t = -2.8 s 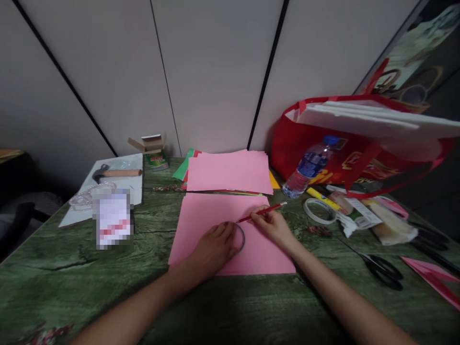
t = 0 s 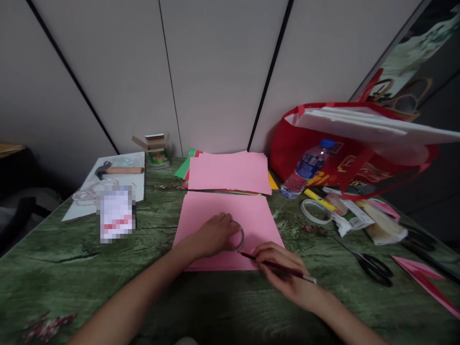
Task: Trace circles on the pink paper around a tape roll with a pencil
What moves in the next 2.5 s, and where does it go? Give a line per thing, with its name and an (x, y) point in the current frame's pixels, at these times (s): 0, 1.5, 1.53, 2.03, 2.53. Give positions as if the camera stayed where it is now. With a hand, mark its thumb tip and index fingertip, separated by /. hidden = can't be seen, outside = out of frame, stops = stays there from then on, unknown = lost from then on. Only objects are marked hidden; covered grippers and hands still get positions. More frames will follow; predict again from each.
red pencil: (277, 267) (271, 285) (271, 285) (238, 286) (234, 285)
left hand: (233, 243)/(238, 236) (226, 237)/(238, 233) stops
right hand: (262, 265)/(256, 265) (263, 280)/(248, 274) (263, 280)/(247, 274) (230, 275)/(223, 276) (227, 273)/(220, 275)

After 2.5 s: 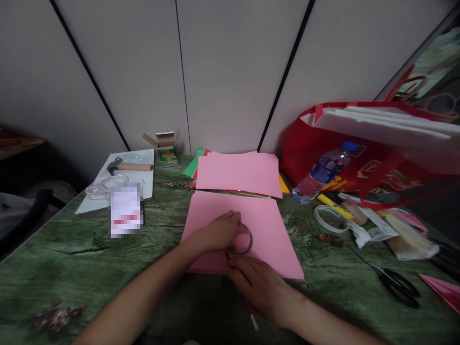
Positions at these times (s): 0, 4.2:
thin tape roll: (240, 240) (197, 217)
left hand: (233, 239)/(245, 238) (191, 227)/(193, 229)

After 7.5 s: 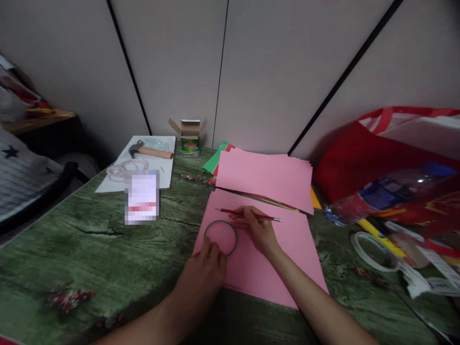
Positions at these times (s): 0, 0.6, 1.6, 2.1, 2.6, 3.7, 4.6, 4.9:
red pencil: (248, 215) (252, 212) (233, 201) (204, 205) (204, 204) (246, 202) (262, 225) (270, 236)
left hand: (211, 262)/(218, 257) (222, 253)/(225, 247) (218, 260)/(234, 242) (221, 260)/(235, 240) (220, 258)/(235, 240) (217, 247)/(232, 240) (223, 243)/(228, 245) (223, 242)/(227, 243)
right hand: (246, 209)/(237, 212) (248, 206)/(244, 207) (225, 199)/(227, 204) (201, 205)/(203, 210) (201, 206)/(204, 212) (238, 202)/(239, 207) (252, 224)/(247, 227) (257, 235)/(253, 235)

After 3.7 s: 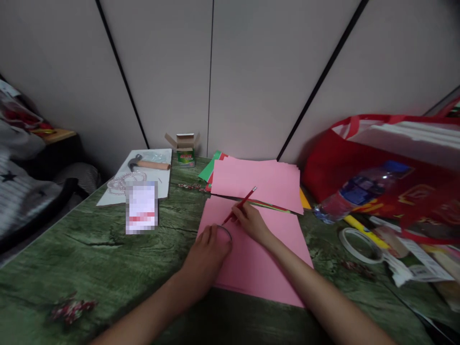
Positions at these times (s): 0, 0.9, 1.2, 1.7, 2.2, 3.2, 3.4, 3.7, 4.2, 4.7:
red pencil: (239, 206) (254, 226) (262, 236) (263, 254) (246, 292) (216, 305) (235, 296) (254, 276) (260, 242) (266, 249)
left hand: (215, 251)/(229, 244) (219, 245)/(225, 248) (220, 246)/(224, 246) (219, 245)/(230, 247) (219, 241)/(231, 246) (218, 241)/(231, 245) (218, 242)/(231, 245) (218, 242)/(231, 246) (219, 242)/(231, 246) (208, 234)/(229, 225)
right hand: (233, 207)/(233, 211) (245, 226)/(241, 229) (250, 235)/(247, 237) (250, 253)/(244, 250) (228, 289)/(219, 285) (209, 293)/(203, 284) (227, 290)/(217, 281) (244, 277)/(234, 276) (257, 240)/(251, 241) (258, 245)/(249, 240)

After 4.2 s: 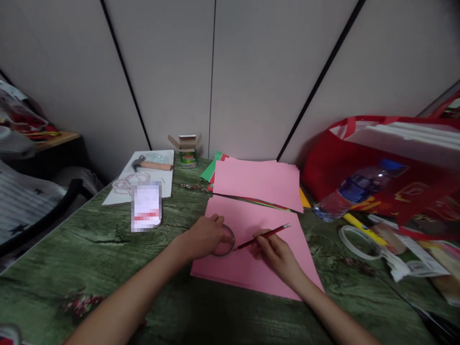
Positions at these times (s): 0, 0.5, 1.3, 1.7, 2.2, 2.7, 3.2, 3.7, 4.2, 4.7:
red pencil: (262, 238) (267, 244) (210, 277) (195, 270) (217, 275) (256, 250) (292, 246) (302, 239) (318, 239) (296, 239)
thin tape roll: (220, 241) (220, 240) (219, 241) (219, 240) (217, 241) (250, 226) (280, 226) (294, 225) (306, 228) (292, 226)
pink paper sheet: (255, 244) (255, 244) (255, 244) (255, 244) (255, 244) (255, 244) (252, 241) (252, 240) (253, 234) (241, 203)
left hand: (222, 239)/(233, 242) (211, 231)/(231, 223) (204, 227)/(226, 219) (206, 229)/(212, 235) (204, 225)/(224, 219) (208, 210)/(220, 197) (215, 211)/(214, 186) (216, 216)/(215, 186) (216, 204)/(218, 203) (204, 192)/(204, 190)
right hand: (259, 236)/(253, 238) (260, 240)/(251, 236) (208, 271)/(200, 266) (198, 268)/(193, 263) (217, 269)/(206, 262) (256, 253)/(243, 246) (294, 251)/(281, 244) (302, 246)/(291, 237) (315, 244)/(307, 237) (284, 246)/(281, 235)

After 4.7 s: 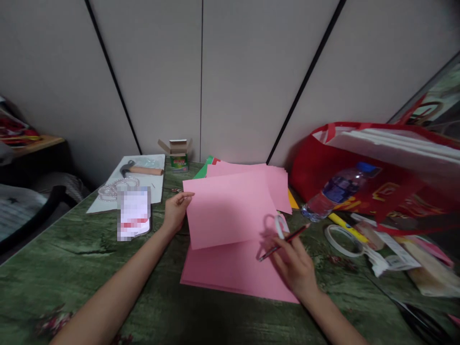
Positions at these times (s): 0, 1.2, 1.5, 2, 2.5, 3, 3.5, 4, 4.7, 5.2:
red pencil: (285, 241) (247, 231) (245, 217) (248, 187) (239, 219) (245, 218) (241, 213) (244, 221) (232, 224) (234, 223)
thin tape roll: (281, 229) (237, 221) (238, 207) (243, 185) (229, 209) (213, 224) stops
pink paper sheet: (231, 208) (233, 205) (237, 198) (247, 180) (248, 186) stops
stack of pink paper: (243, 253) (243, 253) (243, 253) (243, 253) (243, 253) (244, 252) (245, 254) (247, 262) (249, 259) (249, 259)
left hand: (195, 198)/(195, 195) (204, 206)/(204, 196) (197, 192)/(191, 180) (197, 204)/(191, 191) (197, 214)/(202, 192) (204, 212)/(202, 194) (196, 213)/(202, 195) (196, 218)/(204, 201) (210, 247)/(220, 238) (212, 250)/(220, 240)
right hand: (273, 249)/(271, 238) (239, 238)/(234, 233) (241, 221)/(234, 218) (248, 193)/(240, 187) (233, 215)/(227, 211) (235, 223)/(233, 216) (235, 216)/(233, 214) (236, 227)/(234, 221) (221, 238)/(223, 225) (225, 239)/(225, 224)

